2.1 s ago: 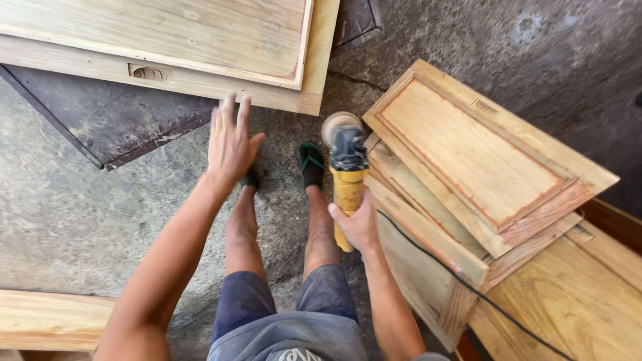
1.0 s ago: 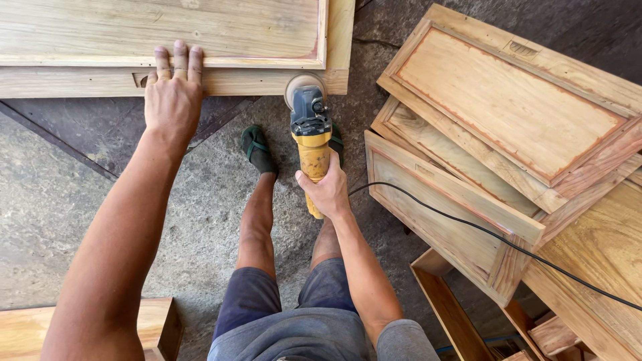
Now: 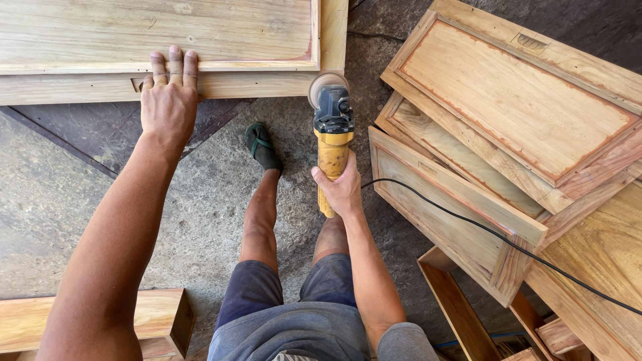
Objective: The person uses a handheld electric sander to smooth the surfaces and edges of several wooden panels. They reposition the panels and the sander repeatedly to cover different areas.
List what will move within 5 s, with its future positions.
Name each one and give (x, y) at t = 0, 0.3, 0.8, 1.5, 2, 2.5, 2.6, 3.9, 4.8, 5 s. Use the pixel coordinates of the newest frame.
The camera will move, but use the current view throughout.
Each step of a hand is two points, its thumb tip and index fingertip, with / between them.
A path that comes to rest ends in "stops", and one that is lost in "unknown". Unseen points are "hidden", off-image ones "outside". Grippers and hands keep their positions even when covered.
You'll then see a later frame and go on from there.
yellow electric sander: (332, 142) (331, 144) (342, 149) outside (508, 220) (353, 162) (319, 165) (230, 196) (193, 244) (195, 247)
left hand: (193, 92)/(189, 50) (194, 90)/(193, 48) (203, 84)/(212, 44) (606, 357)/(597, 314) (434, 292)/(411, 282) (393, 301)/(386, 304) (368, 294)/(361, 294) (288, 262)/(286, 255) (201, 261)/(215, 244) (203, 263)/(216, 247)
right hand: (312, 169)/(333, 149) (312, 171)/(332, 150) (321, 175)/(343, 155) (600, 288)/(608, 272) (512, 206)/(523, 189) (347, 179)/(359, 162) (329, 181)/(342, 164) (248, 210)/(246, 196) (211, 255)/(200, 242) (213, 258)/(203, 246)

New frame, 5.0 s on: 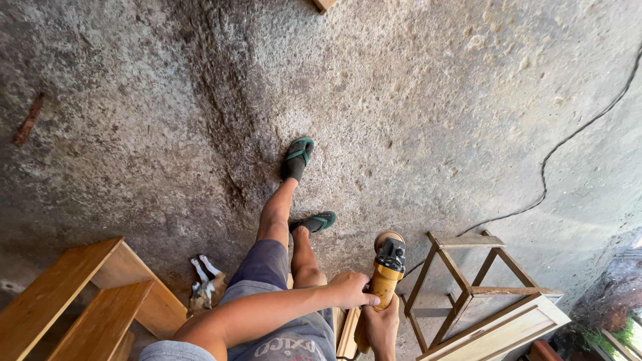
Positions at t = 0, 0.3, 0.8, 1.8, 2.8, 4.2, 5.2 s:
yellow electric sander: (384, 282) (379, 267) (385, 263) (410, 352) outside outside outside
pale wooden door panel with red streak: (499, 334) (499, 334) (499, 334) (499, 334) (499, 334) (499, 334) (424, 357)
left hand: (377, 303)/(365, 289) (372, 288)/(359, 275) (376, 284)/(364, 271) outside/(403, 351) (232, 180)/(212, 146) (371, 339)/(387, 315) (461, 310)/(474, 300)
right hand: (367, 300)/(380, 292) (362, 285)/(375, 279) (365, 280)/(380, 274) (369, 349)/(395, 343) outside outside outside

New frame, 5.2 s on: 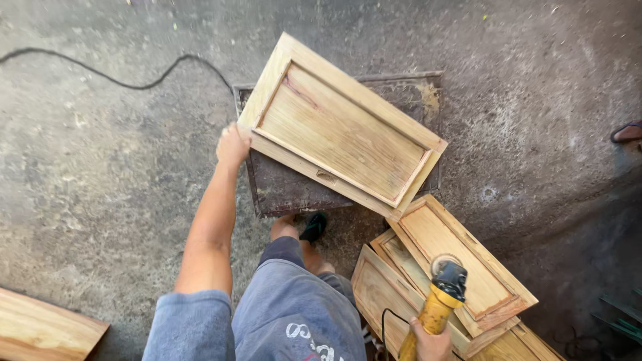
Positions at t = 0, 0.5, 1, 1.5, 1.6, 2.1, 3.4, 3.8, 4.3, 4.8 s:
yellow electric sander: (438, 305) (397, 276) (402, 263) (434, 268) (438, 272) (439, 274) (431, 266) (438, 278) (442, 289) (401, 261)
pale wooden door panel with red streak: (342, 132) (342, 128) (326, 161) (325, 163) (320, 165) (310, 170) (302, 172) (310, 165) (305, 172) (304, 173)
left hand: (250, 137)/(236, 125) (247, 148)/(233, 140) (241, 200)/(224, 194) (323, 219)/(331, 192) (325, 212)/(335, 189) (312, 223)/(319, 204) (314, 223)/(320, 206) (320, 213)/(324, 198) (317, 214)/(318, 203) (346, 242)/(341, 229)
right hand: (413, 319)/(432, 319) (380, 297)/(395, 292) (387, 279)/(399, 276) (422, 284)/(429, 277) (427, 286)/(433, 279) (428, 287)/(433, 285) (419, 278)/(423, 273) (424, 289)/(428, 285) (426, 298)/(432, 291) (387, 273)/(392, 265)

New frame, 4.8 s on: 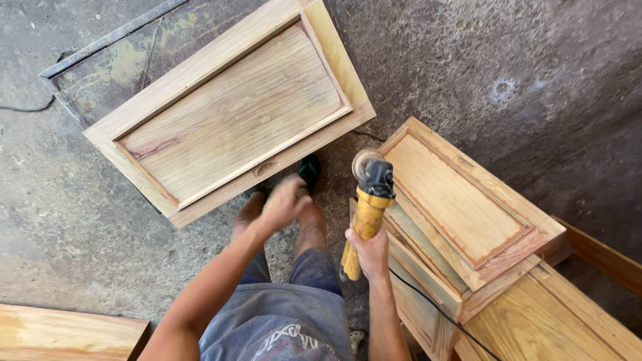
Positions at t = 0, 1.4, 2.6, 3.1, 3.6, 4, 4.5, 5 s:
yellow electric sander: (368, 213) (272, 91) (301, 139) (325, 176) (351, 212) (367, 222) (385, 231) (370, 252)
pale wooden door panel with red streak: (239, 115) (239, 115) (239, 115) (239, 115) (239, 115) (233, 122) (218, 136) (170, 159)
left hand: (306, 200)/(301, 184) (212, 119)/(221, 86) (224, 133)/(224, 84) (226, 138)/(224, 88) (224, 139)/(221, 92) (262, 197)/(250, 161) (216, 220)/(214, 196) (216, 280)/(201, 269)
right hand: (348, 233)/(357, 220) (242, 106)/(268, 102) (274, 146)/(296, 147) (299, 181)/(323, 180) (326, 214)/(340, 212) (342, 228)/(354, 220) (361, 242)/(372, 230) (350, 264)/(357, 252)

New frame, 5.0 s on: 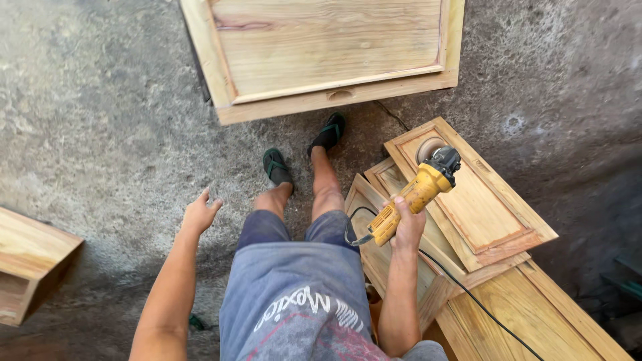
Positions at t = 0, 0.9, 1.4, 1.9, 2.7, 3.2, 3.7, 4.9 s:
yellow electric sander: (419, 192) (491, 202) (522, 176) (495, 173) (396, 227) (439, 254) (466, 168) (269, 15)
left hand: (222, 199)/(205, 184) (196, 224)/(181, 216) (223, 206)/(204, 196) (223, 177)/(207, 160) (150, 198)/(143, 191) (240, 140)/(231, 129) (315, 129)/(308, 120) outside/(281, 20)
right hand: (398, 198)/(402, 192) (464, 208)/(455, 199) (501, 182)/(493, 171) (472, 182)/(466, 171) (373, 236)/(379, 223) (410, 260)/(420, 247) (436, 186)/(452, 167) (288, 35)/(277, 14)

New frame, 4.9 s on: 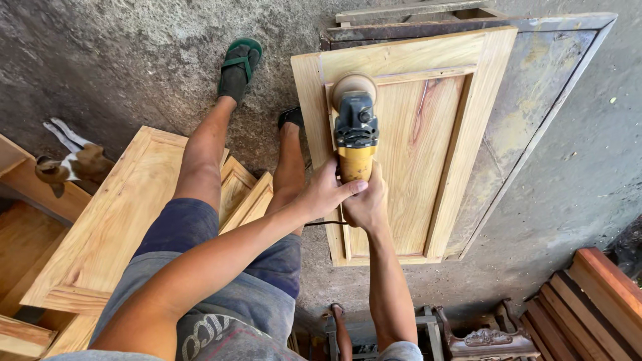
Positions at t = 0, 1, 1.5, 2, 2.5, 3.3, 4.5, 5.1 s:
yellow electric sander: (355, 152) (414, 124) (479, 119) (391, 133) (335, 138) (468, 82) (415, 219) (360, 270)
pale wooden door panel with red streak: (399, 155) (399, 155) (399, 155) (399, 155) (399, 155) (399, 155) (430, 137) (429, 143)
left hand: (364, 185)/(352, 154) (423, 155)/(409, 127) (484, 148)/(470, 114) (399, 162)/(385, 132) (352, 170)/(338, 150) (473, 119)/(462, 84) (351, 139)/(376, 136) (431, 142)/(478, 132)
right hand: (338, 178)/(355, 159) (394, 149)/(413, 136) (445, 139)/(464, 124) (366, 159)/(386, 141) (329, 169)/(348, 143) (433, 112)/(456, 100) (395, 218)/(403, 215) (350, 266)/(352, 261)

